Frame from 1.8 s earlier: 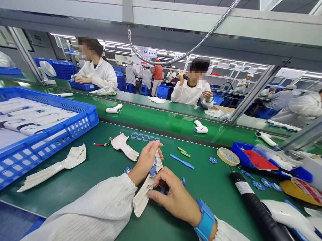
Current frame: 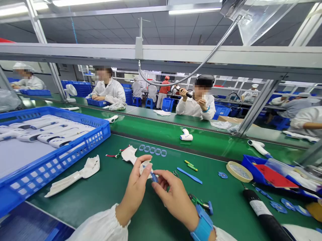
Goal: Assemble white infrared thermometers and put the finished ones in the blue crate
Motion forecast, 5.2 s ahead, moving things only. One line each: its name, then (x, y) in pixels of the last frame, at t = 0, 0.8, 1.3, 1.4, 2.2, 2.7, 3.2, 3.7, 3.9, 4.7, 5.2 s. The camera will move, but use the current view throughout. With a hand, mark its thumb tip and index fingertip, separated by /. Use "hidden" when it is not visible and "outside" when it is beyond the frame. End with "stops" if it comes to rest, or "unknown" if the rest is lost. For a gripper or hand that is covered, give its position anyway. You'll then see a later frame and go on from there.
white thermometer shell half: (146, 170) (140, 201) (143, 216) (139, 223) (130, 214) (166, 193) (165, 183) (171, 167) (174, 159) (172, 155) (168, 162)
blue plastic trigger: (154, 177) (149, 190) (148, 176) (133, 175) (117, 178) stops
small blue button strip: hidden (131, 203) (130, 218) (128, 231) (116, 212) (133, 191) (147, 174) (158, 161) (159, 158) (164, 146) (158, 156)
left hand: (149, 162)/(148, 155) (136, 203)/(136, 181) (131, 211)/(136, 192) (129, 220)/(136, 199) (119, 188)/(130, 186) (166, 172)/(173, 171) (159, 158)/(165, 169) (149, 150)/(153, 154) (142, 147)/(144, 147) (143, 148)/(146, 150) (142, 149)/(145, 150)
right hand: (155, 182)/(151, 173) (150, 195)/(144, 191) (147, 181)/(144, 174) (134, 180)/(131, 174) (134, 192)/(127, 190) (167, 189)/(160, 177) (167, 193)/(168, 176) (184, 168)/(181, 165) (185, 159)/(184, 162) (190, 155)/(186, 154) (182, 158)/(180, 160)

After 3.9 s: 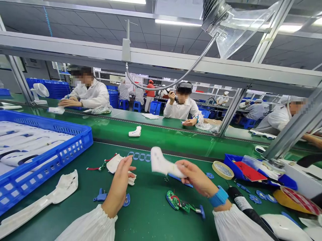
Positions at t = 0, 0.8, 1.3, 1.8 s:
white thermometer shell half: (166, 166) (164, 162) (160, 169) (159, 167)
small blue button strip: (150, 167) (155, 153) (149, 164) (150, 180)
right hand: (177, 165)/(176, 168) (182, 161)/(178, 159) (174, 164)/(172, 166) (176, 164)/(173, 164)

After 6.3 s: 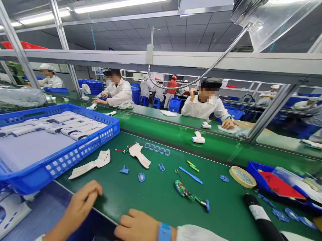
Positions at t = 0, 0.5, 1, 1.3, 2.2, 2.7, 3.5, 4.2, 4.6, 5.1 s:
white thermometer shell half: (92, 165) (92, 165) (97, 161) (94, 161) (155, 192) (151, 194) (150, 195) (150, 195) (153, 185) (156, 180)
small blue button strip: (162, 167) (162, 167) (162, 167) (162, 170) (168, 175) (167, 178) (159, 193) (159, 191) (162, 179) (161, 178)
left hand: (100, 187)/(100, 195) (91, 173)/(93, 173) (98, 165)/(90, 157) (96, 168)/(89, 165) (152, 198)/(152, 189) (147, 201)/(148, 189) (147, 199)/(149, 188) (148, 197)/(149, 188) (148, 190)/(151, 177) (158, 176)/(153, 183)
right hand: outside outside (110, 237)/(117, 229) (161, 170)/(156, 167) (171, 173)/(171, 177) (166, 178)/(165, 177) (164, 185)/(161, 191) (161, 187)/(158, 187) (164, 170)/(162, 165) (162, 171)/(162, 168)

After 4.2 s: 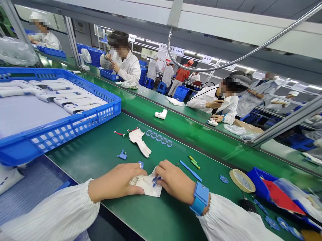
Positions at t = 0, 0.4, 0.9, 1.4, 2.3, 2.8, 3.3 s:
white thermometer shell half: (147, 185) (152, 176) (156, 173) (158, 173) stops
small blue button strip: (155, 181) (161, 171) (160, 171) (162, 172) stops
left hand: (145, 190)/(147, 179) (147, 184)/(150, 169) (160, 171)/(152, 176) (160, 171)/(155, 176) stops
right hand: (159, 180)/(156, 179) (167, 166)/(164, 158) (165, 166)/(164, 161) (165, 167)/(166, 163) (165, 171)/(166, 162) (165, 172)/(166, 162) (169, 170)/(167, 163)

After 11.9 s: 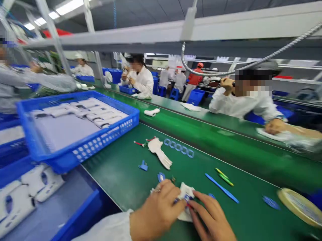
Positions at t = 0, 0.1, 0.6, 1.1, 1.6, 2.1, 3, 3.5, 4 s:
left hand: (182, 201)/(185, 203) (178, 201)/(185, 203) (176, 199)/(188, 201) (175, 203)/(186, 206) (175, 206)/(185, 206) (177, 209)/(188, 208) (178, 207)/(187, 207) stops
right hand: (196, 214)/(190, 205) (199, 213)/(191, 203) (197, 206)/(191, 204) (195, 209)/(187, 206) (193, 208)/(187, 206) (194, 208)/(190, 205) (194, 207)/(189, 206) (194, 206)/(188, 206) (194, 208)/(189, 207)

